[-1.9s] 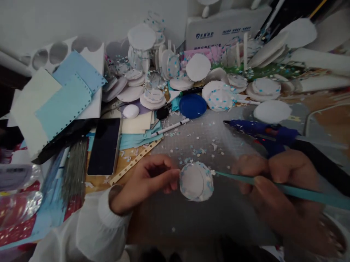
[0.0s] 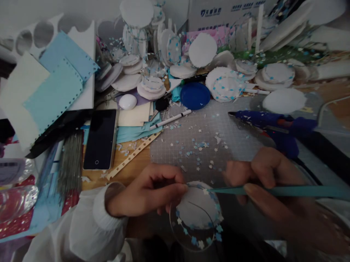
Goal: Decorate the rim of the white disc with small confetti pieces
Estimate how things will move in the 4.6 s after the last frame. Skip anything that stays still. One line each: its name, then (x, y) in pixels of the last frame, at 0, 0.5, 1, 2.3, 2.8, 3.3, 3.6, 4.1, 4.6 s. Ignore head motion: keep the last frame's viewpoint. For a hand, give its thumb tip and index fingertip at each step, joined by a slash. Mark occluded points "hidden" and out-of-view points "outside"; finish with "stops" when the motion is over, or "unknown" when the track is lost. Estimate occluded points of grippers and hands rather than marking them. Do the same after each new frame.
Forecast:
white disc with confetti-decorated wire rim: (198, 210) (198, 211) (198, 210) (197, 211) (195, 213) (186, 191) stops
teal tweezers: (279, 191) (278, 191) (262, 181) (257, 181) (260, 179) (282, 165) (266, 163) (263, 161) (262, 162)
left hand: (195, 189)/(176, 200) (195, 190)/(174, 201) (192, 191)/(175, 202) (189, 195)/(174, 206) (190, 191)/(171, 202) (185, 176)/(169, 186) (175, 171)/(172, 176) (111, 131)/(83, 127) (111, 131)/(77, 121)
right hand: (242, 180)/(270, 192) (239, 179)/(266, 190) (241, 174)/(257, 179) (239, 171)/(251, 178) (241, 173)/(252, 178) (254, 153)/(259, 150) (240, 152)/(240, 149) (240, 152)/(238, 150) (237, 153)/(237, 150)

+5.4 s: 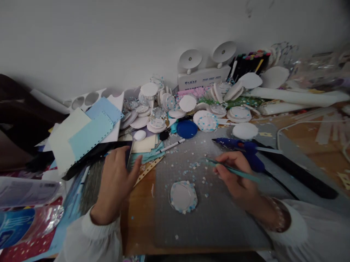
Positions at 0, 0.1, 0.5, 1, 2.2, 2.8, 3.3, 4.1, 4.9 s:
white disc with confetti-decorated wire rim: (183, 196) (183, 196) (191, 177) (186, 187) (189, 194) (183, 197) (186, 200) (187, 204) (187, 204)
teal tweezers: (232, 170) (236, 169) (245, 172) (256, 163) (223, 165) (223, 173) (225, 171) (226, 168) (219, 172)
left hand: (141, 158)/(132, 149) (164, 174)/(156, 157) (200, 204)/(183, 161) (186, 192)/(182, 174) (195, 212)/(190, 180) (187, 210)/(184, 180) (194, 222)/(185, 183) (188, 215)/(189, 181) (174, 174)/(181, 174)
right hand: (217, 165)/(218, 163) (221, 164)/(221, 162) (229, 166)/(229, 165) (244, 155)/(244, 157) (212, 164)/(213, 163) (210, 174)/(216, 176) (212, 172)/(217, 173) (214, 169)/(220, 171) (209, 172)/(213, 173)

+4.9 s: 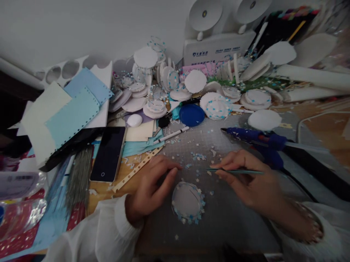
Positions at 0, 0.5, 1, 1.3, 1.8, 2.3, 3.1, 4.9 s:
teal tweezers: (232, 171) (226, 174) (226, 175) (226, 174) (230, 166) (219, 166) (222, 175) (168, 201)
blue hot glue gun: (259, 140) (259, 140) (259, 140) (259, 140) (259, 140) (259, 140) (259, 140) (275, 132)
left hand: (175, 172)/(183, 171) (173, 172)/(182, 172) (174, 172)/(182, 172) (174, 172)/(183, 172) (191, 182)/(194, 168) (184, 181)/(186, 184) (187, 186)/(190, 188) (180, 177)/(174, 196)
right hand: (218, 170)/(225, 173) (214, 174)/(216, 176) (214, 174)/(216, 176) (214, 174)/(216, 177) (219, 164)/(229, 167) (216, 165)/(222, 168) (211, 175)/(222, 177) (244, 149)/(262, 148)

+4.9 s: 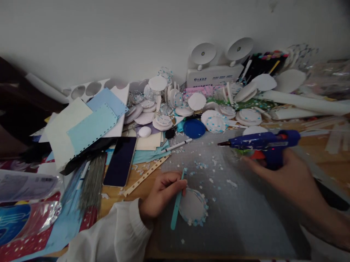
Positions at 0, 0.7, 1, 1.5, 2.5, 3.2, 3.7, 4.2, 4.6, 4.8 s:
teal tweezers: (178, 201) (180, 202) (181, 202) (181, 203) (179, 201) (183, 180) (224, 166) (221, 171) stops
blue hot glue gun: (265, 144) (232, 164) (233, 165) (232, 166) (253, 154) stops
left hand: (188, 180)/(182, 198) (193, 185)/(183, 205) (194, 187)/(182, 206) (194, 188)/(183, 207) (182, 176)/(186, 192) (180, 172)/(180, 192) (193, 188)/(192, 191) (191, 186)/(191, 192) stops
right hand: (241, 158)/(257, 158) (226, 174)/(234, 180) (228, 174)/(237, 182) (229, 172)/(241, 185) unknown

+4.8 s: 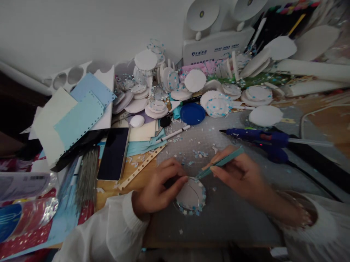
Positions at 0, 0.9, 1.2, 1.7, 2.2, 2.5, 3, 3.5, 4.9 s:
teal tweezers: (220, 163) (216, 160) (207, 164) (213, 160) (214, 164) (215, 164) (247, 154) (226, 156) (213, 163)
left hand: (186, 179)/(187, 185) (188, 181)/(188, 186) (168, 168)/(180, 170) (168, 167)/(176, 164) (185, 178)/(186, 173) (183, 176)/(185, 174) (168, 162)/(170, 168) (166, 159)/(167, 156) (185, 172)/(187, 171)
right hand: (212, 167)/(215, 168) (206, 163)/(210, 161) (201, 167)/(202, 166) (204, 162)/(209, 162) (208, 166)/(215, 165) (209, 164)/(217, 166) (227, 154)/(234, 155) (218, 157)/(218, 155) (208, 165)/(215, 165)

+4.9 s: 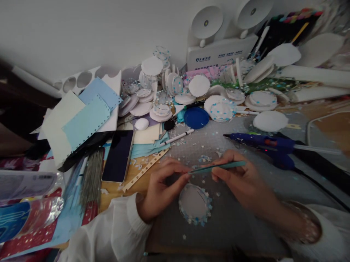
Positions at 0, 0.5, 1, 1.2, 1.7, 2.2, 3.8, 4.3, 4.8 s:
teal tweezers: (218, 167) (219, 169) (222, 171) (222, 171) (231, 161) (221, 168) (177, 194) (173, 195) (174, 196)
blue hot glue gun: (265, 144) (265, 144) (265, 144) (265, 144) (265, 144) (265, 144) (265, 144) (268, 147) (297, 133)
left hand: (189, 175)/(191, 175) (191, 176)/(191, 177) (191, 176)/(190, 179) (191, 178)/(190, 179) (188, 173)/(188, 176) (191, 179)/(193, 181) (176, 174)/(176, 189) (181, 176)/(175, 191) (183, 180)/(175, 193)
right hand: (213, 169)/(220, 170) (214, 171)/(221, 169) (214, 173)/(222, 172) (214, 172)/(221, 170) (227, 161)/(232, 162) (216, 169)/(224, 170) (200, 203)/(191, 206) (271, 162)/(286, 151) (256, 145)/(270, 150)

